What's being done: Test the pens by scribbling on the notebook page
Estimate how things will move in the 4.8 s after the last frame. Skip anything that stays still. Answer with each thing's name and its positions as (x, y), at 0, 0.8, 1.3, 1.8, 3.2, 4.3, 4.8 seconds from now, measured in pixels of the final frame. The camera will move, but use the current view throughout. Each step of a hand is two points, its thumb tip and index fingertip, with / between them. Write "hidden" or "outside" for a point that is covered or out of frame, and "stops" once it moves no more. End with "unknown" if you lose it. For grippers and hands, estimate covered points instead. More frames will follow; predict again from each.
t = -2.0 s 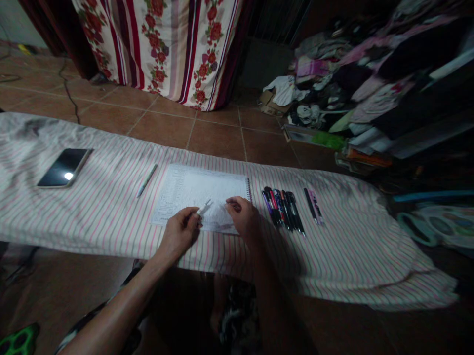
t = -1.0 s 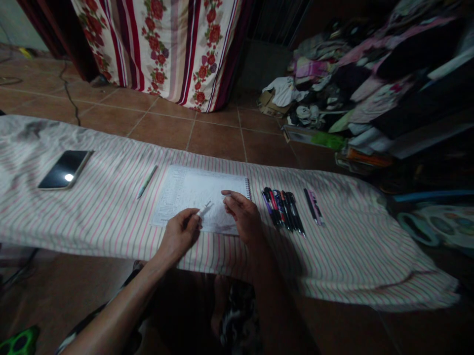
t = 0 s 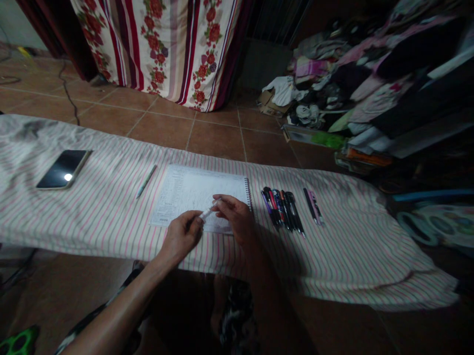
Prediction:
right hand: (217, 200)/(213, 198) (217, 201)/(214, 199) (216, 201)/(213, 199) (212, 205)/(210, 200) (211, 206)/(211, 205) (226, 197)/(212, 204) (212, 210)/(207, 206)

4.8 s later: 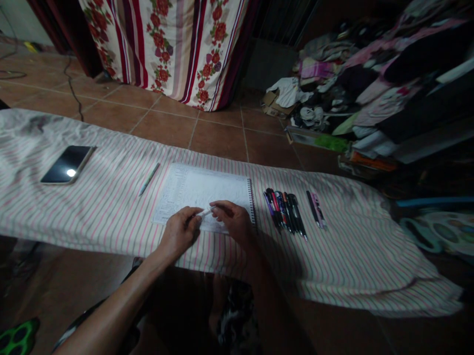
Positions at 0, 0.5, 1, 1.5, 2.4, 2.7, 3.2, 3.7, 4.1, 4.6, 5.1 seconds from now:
white pen: (206, 212) (206, 214) (206, 213) (205, 211) (206, 212) (206, 212) (205, 212) (205, 212) (205, 209) (184, 211) (211, 191)
left hand: (200, 216)/(204, 213) (198, 219)/(205, 214) (199, 218)/(205, 214) (199, 216)/(202, 211) (200, 217)/(205, 213) (199, 217)/(205, 213) (200, 217)/(204, 213) (200, 216)/(204, 212) (201, 215)/(202, 210) (183, 201)/(186, 201) (181, 225)/(187, 220)
right hand: (214, 209)/(210, 206) (214, 212)/(212, 215) (213, 206)/(213, 219) (213, 208)/(210, 204) (213, 208)/(212, 210) (214, 209)/(211, 208) (214, 207)/(211, 206) (213, 207)/(211, 206) (212, 205)/(210, 197) (192, 219)/(181, 203) (206, 190)/(205, 188)

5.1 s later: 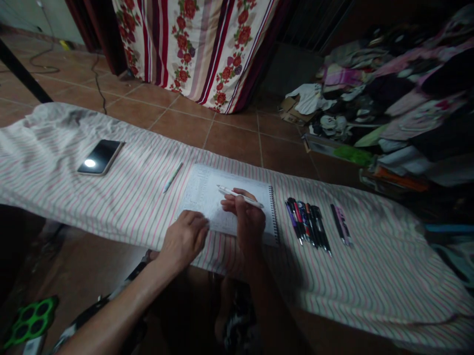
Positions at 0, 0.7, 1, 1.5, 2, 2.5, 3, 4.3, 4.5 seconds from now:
white pen: (241, 197) (223, 201) (230, 206) (227, 206) (226, 206) (228, 204) (229, 205) (242, 201) (249, 205)
left hand: (207, 227)/(212, 223) (199, 229)/(204, 217) (198, 228)/(205, 216) (201, 228)/(207, 219) (200, 228)/(208, 218) (200, 228)/(208, 218) (200, 227)/(208, 218) (203, 224)/(208, 221) (205, 224)/(207, 222)
right hand: (238, 196)/(234, 193) (215, 195)/(215, 195) (214, 200)/(217, 201) (212, 203)/(213, 207) (212, 203)/(212, 207) (212, 203)/(212, 205) (213, 203)/(213, 205) (223, 198)/(221, 205) (230, 201)/(225, 207)

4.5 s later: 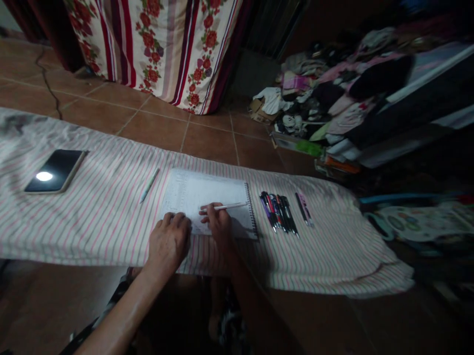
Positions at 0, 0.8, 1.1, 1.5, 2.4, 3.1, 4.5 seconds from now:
white pen: (227, 206) (283, 205) (330, 214) (314, 211) stops
light green pen: (150, 185) (150, 185) (150, 185) (150, 185) (151, 186) (158, 191) (192, 210)
left hand: (187, 229)/(190, 226) (191, 225)/(189, 224) (191, 225)/(190, 222) (190, 224)/(190, 220) (156, 204)/(157, 194) (159, 201)/(160, 200) (205, 214)/(203, 209)
right hand: (209, 203)/(206, 209) (276, 224)/(267, 218) (321, 227)/(317, 224) (318, 221)/(315, 217) (237, 221)/(231, 216) (206, 226)/(201, 225) (225, 211)/(221, 207)

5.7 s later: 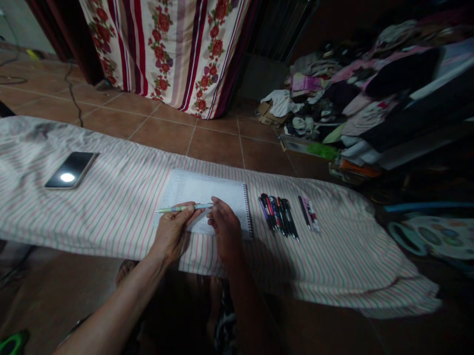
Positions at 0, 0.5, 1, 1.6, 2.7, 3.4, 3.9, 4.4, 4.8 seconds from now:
right hand: (215, 207)/(213, 200) (211, 208)/(209, 215) (209, 206)/(206, 213) (201, 209)/(202, 209) (204, 208)/(202, 215) (203, 210)/(203, 211) (205, 206)/(202, 217) (204, 208)/(201, 207) (202, 209)/(201, 209)

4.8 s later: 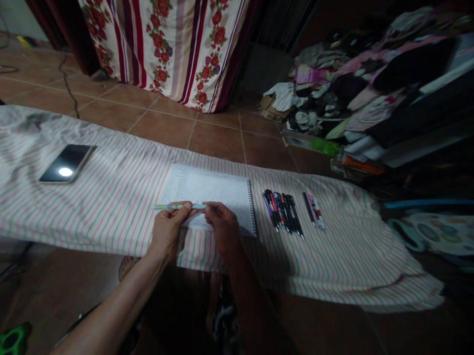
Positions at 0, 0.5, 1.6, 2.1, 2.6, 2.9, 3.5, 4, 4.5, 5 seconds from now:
right hand: (206, 206)/(204, 205) (207, 204)/(207, 212) (205, 207)/(207, 199) (208, 205)/(207, 205) (208, 205)/(207, 201) (210, 204)/(209, 201) (215, 201)/(214, 199) (226, 204)/(224, 200) (230, 207)/(230, 203) (240, 209)/(233, 203)

